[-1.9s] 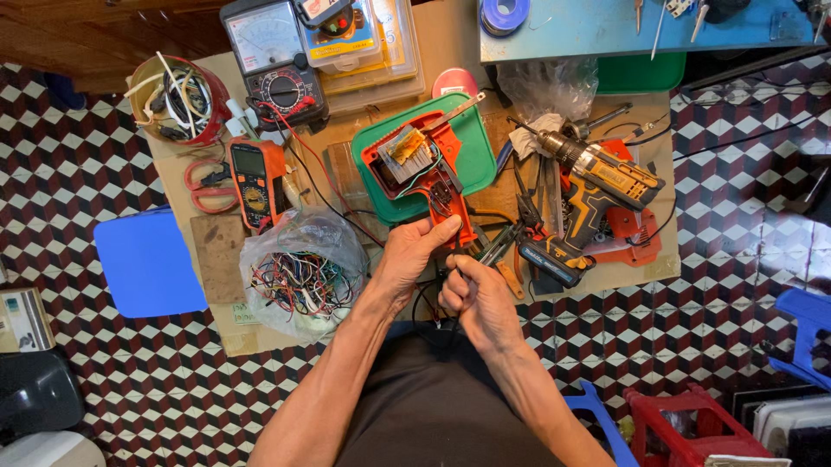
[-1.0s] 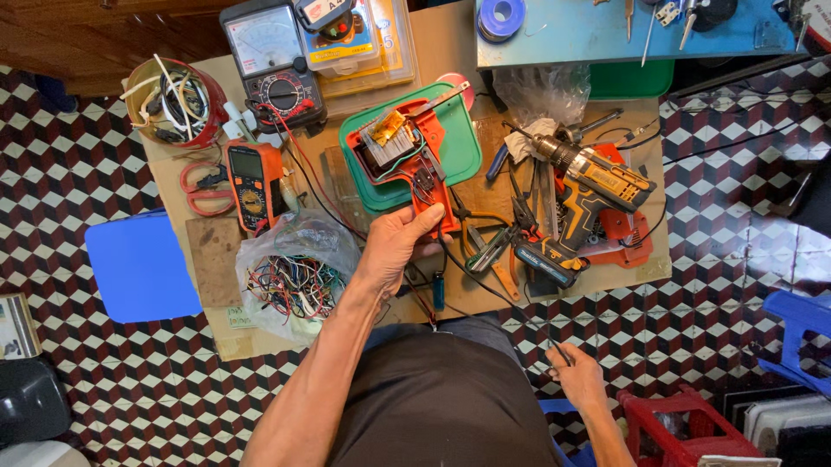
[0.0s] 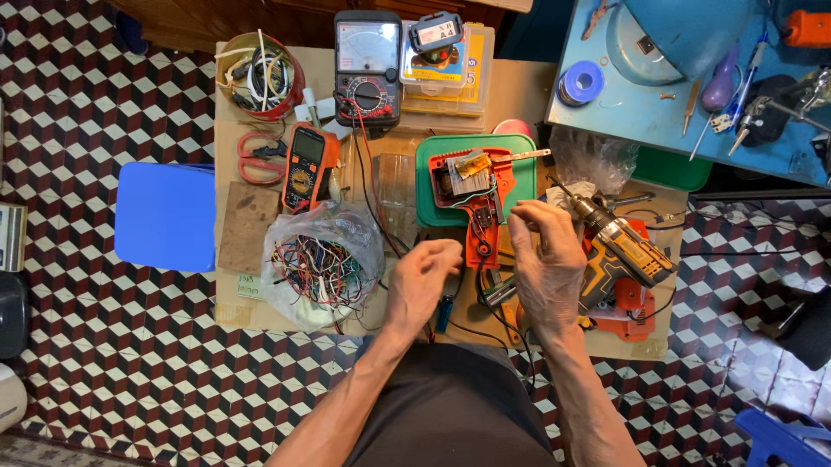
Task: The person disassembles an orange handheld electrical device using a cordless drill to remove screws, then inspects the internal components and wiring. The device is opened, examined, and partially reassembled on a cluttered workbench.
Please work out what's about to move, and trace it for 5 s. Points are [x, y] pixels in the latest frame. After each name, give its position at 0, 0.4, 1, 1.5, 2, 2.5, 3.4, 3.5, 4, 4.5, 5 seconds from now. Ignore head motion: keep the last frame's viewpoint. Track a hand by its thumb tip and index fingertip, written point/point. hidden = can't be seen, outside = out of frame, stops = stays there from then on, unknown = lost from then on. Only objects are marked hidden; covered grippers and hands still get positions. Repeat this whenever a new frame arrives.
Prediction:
open orange soldering gun body: [476, 196] [476, 190] [481, 188] [480, 187] [480, 186] [480, 186] [508, 176] [508, 176] [486, 190] stops
small yellow insulation piece: [474, 165] [474, 165] [474, 165] [474, 165] [474, 165] [474, 165] [479, 178] [479, 184] [498, 205] [493, 211] [486, 245]
left hand: [454, 245]/[454, 240] [456, 217]/[450, 206] [446, 204]/[436, 196] [442, 201]/[435, 200] [440, 194]/[427, 187] [444, 196]/[425, 175] [466, 183]/[464, 171] [468, 189]/[469, 179] [487, 223]/[488, 193] [488, 221]/[490, 215] [476, 245]/[475, 249]
right hand: [510, 219]/[516, 205] [487, 215]/[490, 194] [484, 214]/[490, 193] [479, 216]/[490, 192] [481, 212]/[493, 190] [481, 215]/[493, 193] [481, 220]/[498, 195] [485, 223]/[498, 200] [512, 209]/[500, 204] [508, 218]/[498, 211] [492, 254]/[480, 258]

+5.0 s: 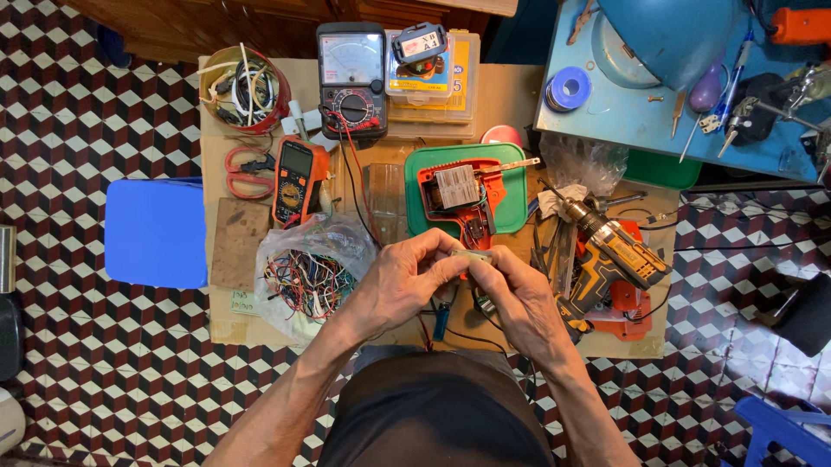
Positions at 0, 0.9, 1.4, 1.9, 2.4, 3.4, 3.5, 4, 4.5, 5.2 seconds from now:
small yellow insulation piece: [474, 257] [471, 271] [463, 197] [470, 205] [473, 208] [464, 184] [466, 182] [467, 179] [473, 185] [473, 185]
left hand: [463, 261]/[462, 264] [470, 286]/[469, 268] [443, 206]/[450, 193] [456, 220]/[460, 196] [459, 227]/[461, 203] [458, 195]/[454, 178] [459, 194]/[455, 177] [461, 194]/[459, 175] [430, 191]/[426, 161] [428, 199]/[421, 171]
right hand: [480, 268]/[468, 271] [494, 265]/[477, 286] [485, 192]/[477, 193] [480, 220]/[484, 199] [488, 217]/[486, 207] [472, 178]/[471, 168] [472, 176]/[472, 166] [623, 216]/[633, 197] [677, 265]/[680, 248] [705, 314]/[695, 308]

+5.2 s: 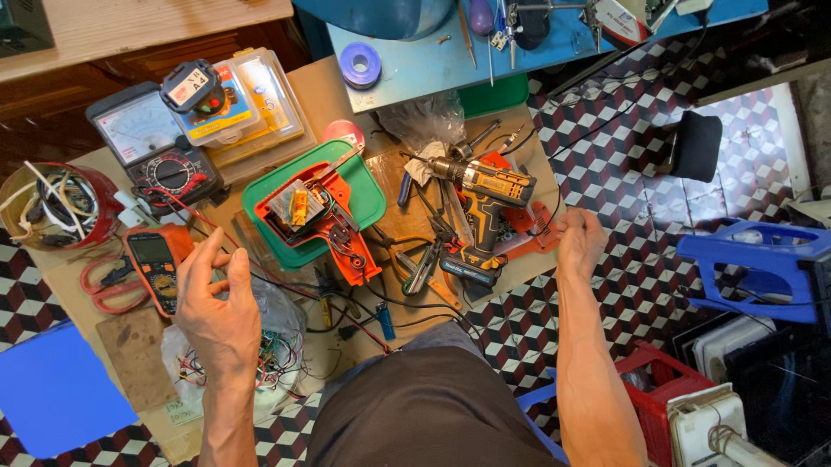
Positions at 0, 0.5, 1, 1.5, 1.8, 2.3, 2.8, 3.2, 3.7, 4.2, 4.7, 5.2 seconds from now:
orange plastic casing half: [530, 227] [530, 227] [530, 227] [537, 231] [537, 232] [538, 249] [559, 276] [343, 228] [259, 189] [223, 208] [329, 180] [312, 212]
left hand: [241, 254]/[221, 231] [240, 258]/[216, 236] [214, 277]/[188, 262] [214, 284]/[184, 263] [225, 284]/[195, 265] [234, 269]/[211, 245] [285, 255]/[233, 203] [282, 267]/[211, 213] [250, 271]/[192, 235] [252, 271]/[202, 233] [278, 262]/[228, 241] [318, 262]/[323, 257]
right hand: [572, 210]/[565, 209] [517, 237]/[535, 210] [510, 258]/[511, 267] [512, 242]/[528, 261] [509, 242]/[531, 261] [525, 256]/[523, 260] [546, 295]/[556, 303] [390, 264]/[406, 218] [324, 226]/[344, 183] [308, 240]/[321, 193] [372, 227]/[394, 191] [361, 254]/[382, 215]

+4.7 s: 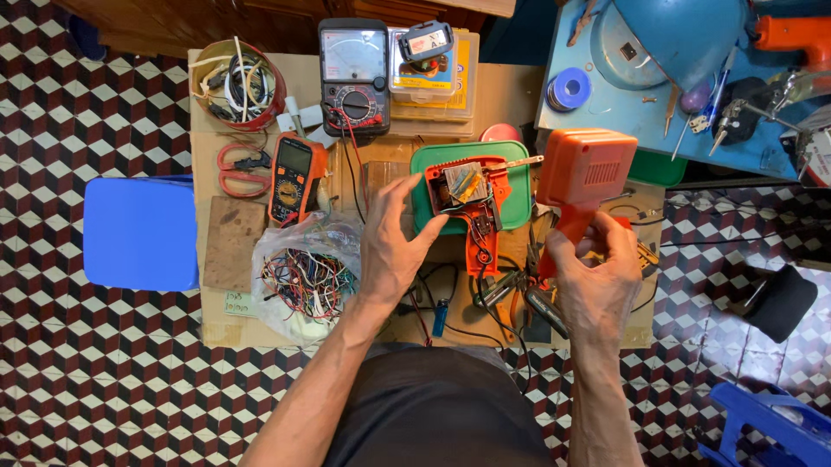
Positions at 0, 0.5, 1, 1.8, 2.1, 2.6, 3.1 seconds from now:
open orange soldering gun body: [475, 208] [473, 212] [468, 210] [469, 211] [470, 211] [471, 211] [469, 224]
orange plastic casing half: [580, 184] [547, 201] [558, 203] [576, 210] [545, 220] [548, 220] [620, 178]
left hand: [441, 220]/[412, 180] [461, 237]/[457, 232] [459, 235]/[471, 239] [460, 239]/[463, 231] [461, 238]/[462, 231] [461, 238]/[457, 230] [462, 247]/[461, 237]
right hand: [554, 237]/[583, 215] [528, 253]/[560, 229] [533, 251]/[564, 230] [551, 244]/[553, 233] [519, 253]/[516, 239] [519, 253]/[518, 240] [612, 217]/[636, 211]

